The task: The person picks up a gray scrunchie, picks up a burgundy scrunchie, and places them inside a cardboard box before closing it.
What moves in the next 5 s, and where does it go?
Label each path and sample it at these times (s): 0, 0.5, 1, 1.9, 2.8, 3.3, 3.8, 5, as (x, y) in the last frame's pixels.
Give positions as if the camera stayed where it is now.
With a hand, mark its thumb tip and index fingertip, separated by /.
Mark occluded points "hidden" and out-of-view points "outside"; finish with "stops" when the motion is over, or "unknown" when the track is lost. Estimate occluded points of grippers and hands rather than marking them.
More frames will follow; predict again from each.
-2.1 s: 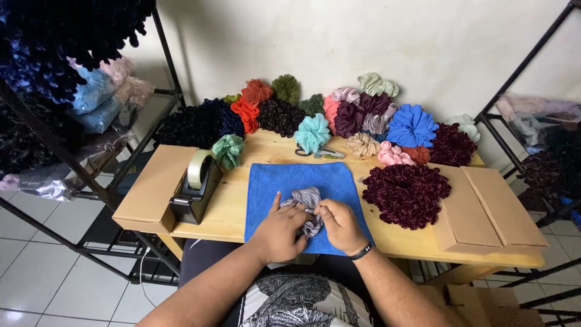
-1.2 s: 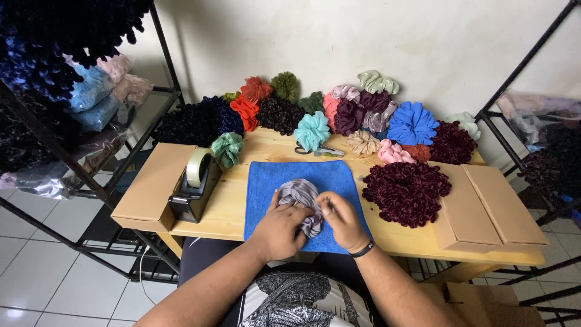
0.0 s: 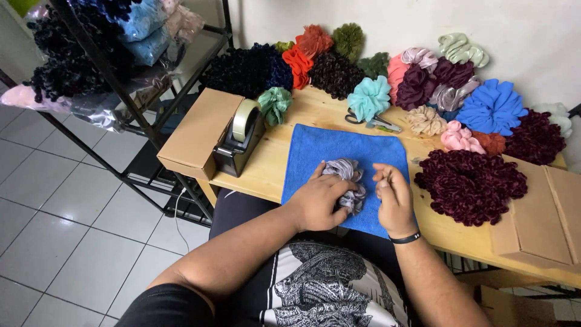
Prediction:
gray satin scrunchie: (346, 183) (352, 197) (359, 186) (385, 204) (364, 186) (326, 175) (350, 202) (361, 220)
black thread snips: hidden hidden hidden hidden hidden (378, 187) (400, 201) hidden
left hand: (348, 213)/(355, 189) (354, 196)/(358, 184) (354, 196)/(355, 170) (371, 232)/(382, 200) (342, 191)/(349, 170) (320, 152)/(325, 145) (324, 183)/(332, 166) (342, 196)/(344, 197)
right hand: (383, 181)/(374, 169) (360, 189)/(355, 172) (373, 186)/(373, 178) (380, 185)/(385, 175) (380, 177)/(381, 174) (365, 186)/(368, 168) (382, 205)/(374, 187) (384, 216)/(370, 203)

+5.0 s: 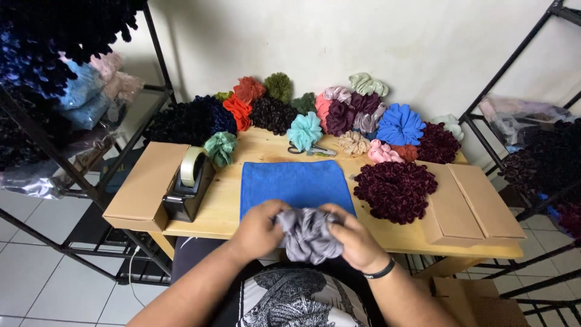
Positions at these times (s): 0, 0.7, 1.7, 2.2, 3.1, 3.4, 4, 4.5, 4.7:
gray satin scrunchie: (310, 234) (283, 203) (276, 202) (280, 194) (293, 200) (295, 196) stops
black thread snips: hidden (320, 195) (312, 201) (311, 203) (318, 194) (321, 191) hidden hidden hidden
left hand: (290, 217)/(292, 217) (273, 203)/(279, 186) (267, 196)/(271, 182) (272, 211)/(273, 173) (295, 207)/(298, 184) (300, 222)/(305, 210) (284, 198)/(303, 190) (290, 209)/(302, 192) (300, 213)/(298, 219)
right hand: (326, 226)/(314, 217) (310, 202)/(314, 184) (312, 207)/(310, 196) (311, 207)/(312, 196) (307, 203)/(305, 199) (317, 192)/(314, 194) (300, 206)/(295, 201) (298, 210)/(296, 207) (305, 202)/(304, 204)

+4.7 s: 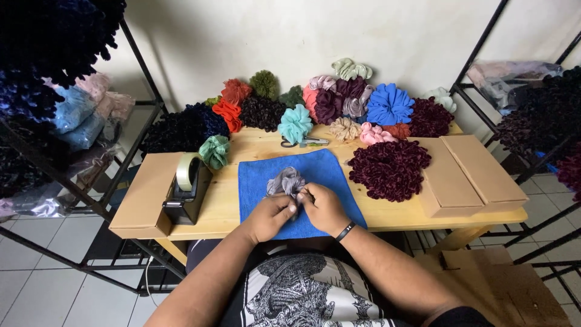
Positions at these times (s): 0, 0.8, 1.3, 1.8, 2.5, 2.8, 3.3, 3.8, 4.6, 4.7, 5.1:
gray satin scrunchie: (287, 186) (295, 203) (277, 189) (339, 174) (395, 142) stops
foldable cardboard mailer box: hidden hidden hidden hidden (488, 318) (488, 318) (488, 318) (483, 311) (496, 310) (499, 312) (513, 304)
black thread snips: hidden hidden hidden (338, 211) (338, 211) (338, 211) (329, 209) (325, 203) (294, 195) (280, 185) (286, 183)
blue microfiber cloth: (297, 193) (297, 193) (297, 193) (297, 193) (297, 193) (297, 193) (297, 193) (297, 193) (280, 187) (272, 191) (274, 198)
left hand: (297, 204)/(296, 211) (290, 196)/(292, 192) (266, 177)/(266, 173) (303, 207)/(307, 178) (276, 200)/(275, 180) (305, 216)/(311, 201) (321, 215)/(325, 204) (317, 212)/(321, 200) (296, 202)/(292, 192) (278, 195)/(274, 186) (285, 193)/(284, 194)
right hand: (301, 194)/(301, 196) (297, 204)/(297, 192) (334, 198)/(322, 190) (357, 184)/(350, 169) outside outside (540, 326)/outside outside outside outside outside

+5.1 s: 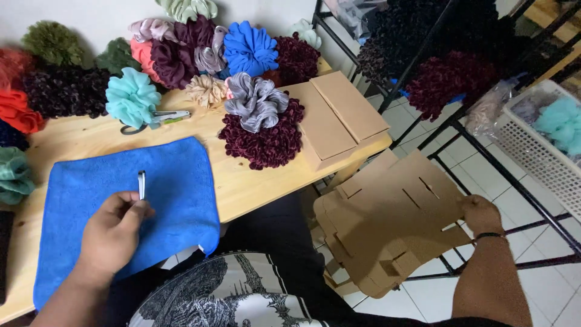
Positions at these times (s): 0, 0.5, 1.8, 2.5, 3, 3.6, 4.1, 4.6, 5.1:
large burgundy ruffled scrunchie: (262, 136) (262, 136) (262, 136) (262, 136) (262, 136) (262, 136) (262, 136) (249, 131) (98, 182)
foldable cardboard mailer box: (390, 218) (399, 208) (312, 87) (118, 138) (140, 206) (156, 195) (155, 197) (153, 196) (148, 208)
black thread snips: (142, 188) (144, 196) (51, 206) outside outside outside outside stops
left hand: (142, 203)/(144, 203) (143, 212)/(144, 207) (74, 205)/(91, 201) outside (24, 243)/(31, 241) (56, 242)/(32, 223) (108, 281)/(67, 260) (93, 289)/(64, 263) (117, 242)/(80, 194)
right hand: (463, 198)/(458, 206) (466, 181)/(463, 185) outside outside (153, 186)/(137, 171) (219, 193)/(220, 171) (225, 190)/(229, 170) (264, 155)/(254, 125) (168, 174)/(150, 155)

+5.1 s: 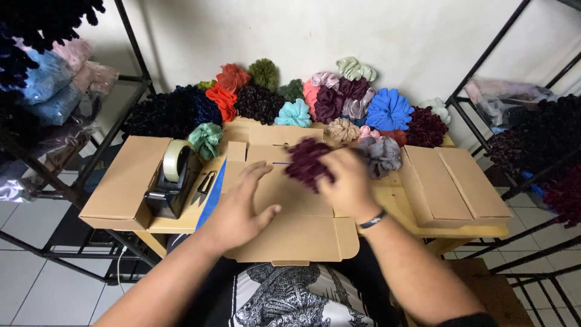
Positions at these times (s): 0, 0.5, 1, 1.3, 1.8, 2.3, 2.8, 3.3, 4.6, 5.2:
gray satin scrunchie: (380, 155) (364, 153) (327, 155) (323, 162) (331, 180) stops
large burgundy ruffled scrunchie: (311, 162) (290, 177) (296, 166) (291, 161) (282, 176) stops
foldable cardboard mailer box: (289, 195) (289, 195) (289, 195) (289, 195) (285, 201) (285, 201) (288, 209) (290, 216) stops
left hand: (275, 208)/(270, 167) (277, 205)/(275, 170) (274, 181)/(282, 159) (281, 192)/(286, 153) (253, 160)/(231, 147) (246, 156)/(240, 148) (253, 152)/(243, 150) (259, 158)/(254, 145) (272, 174)/(269, 158) (270, 165)/(269, 160)
right hand: (316, 177)/(313, 160) (362, 164)/(374, 135) (319, 168)/(325, 153) (316, 180)/(324, 151) (325, 164)/(336, 150) (334, 161)/(333, 154) (328, 160)/(324, 155) (318, 167)/(323, 162) (333, 172)/(339, 162) (329, 179)/(335, 169)

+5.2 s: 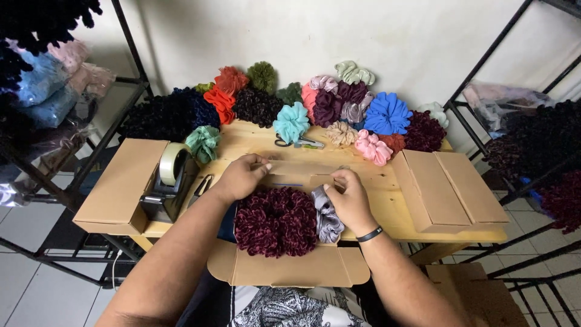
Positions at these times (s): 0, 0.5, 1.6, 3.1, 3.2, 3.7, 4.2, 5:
gray satin scrunchie: (328, 214) (328, 214) (322, 205) (272, 160) stops
large burgundy ruffled scrunchie: (277, 222) (277, 222) (292, 202) (306, 199) stops
foldable cardboard mailer box: (290, 223) (291, 225) (291, 233) (330, 185) (327, 183) (297, 180) (283, 172) (254, 125)
blue microfiber cloth: (227, 225) (227, 225) (227, 225) (227, 225) (227, 225) (227, 225) (227, 225) (285, 205)
left hand: (270, 170)/(269, 164) (268, 184)/(269, 171) (278, 219)/(283, 178) (285, 223)/(277, 223) (271, 217)/(265, 214) (256, 182)/(259, 169) (246, 177)/(250, 163) (206, 138)/(213, 126)
right hand: (328, 185)/(334, 174) (319, 185)/(321, 173) (328, 217)/(319, 192) (339, 193)/(334, 177) (351, 191)/(340, 181) (345, 147)/(335, 150) (337, 177)/(334, 169) (291, 194)/(299, 175)

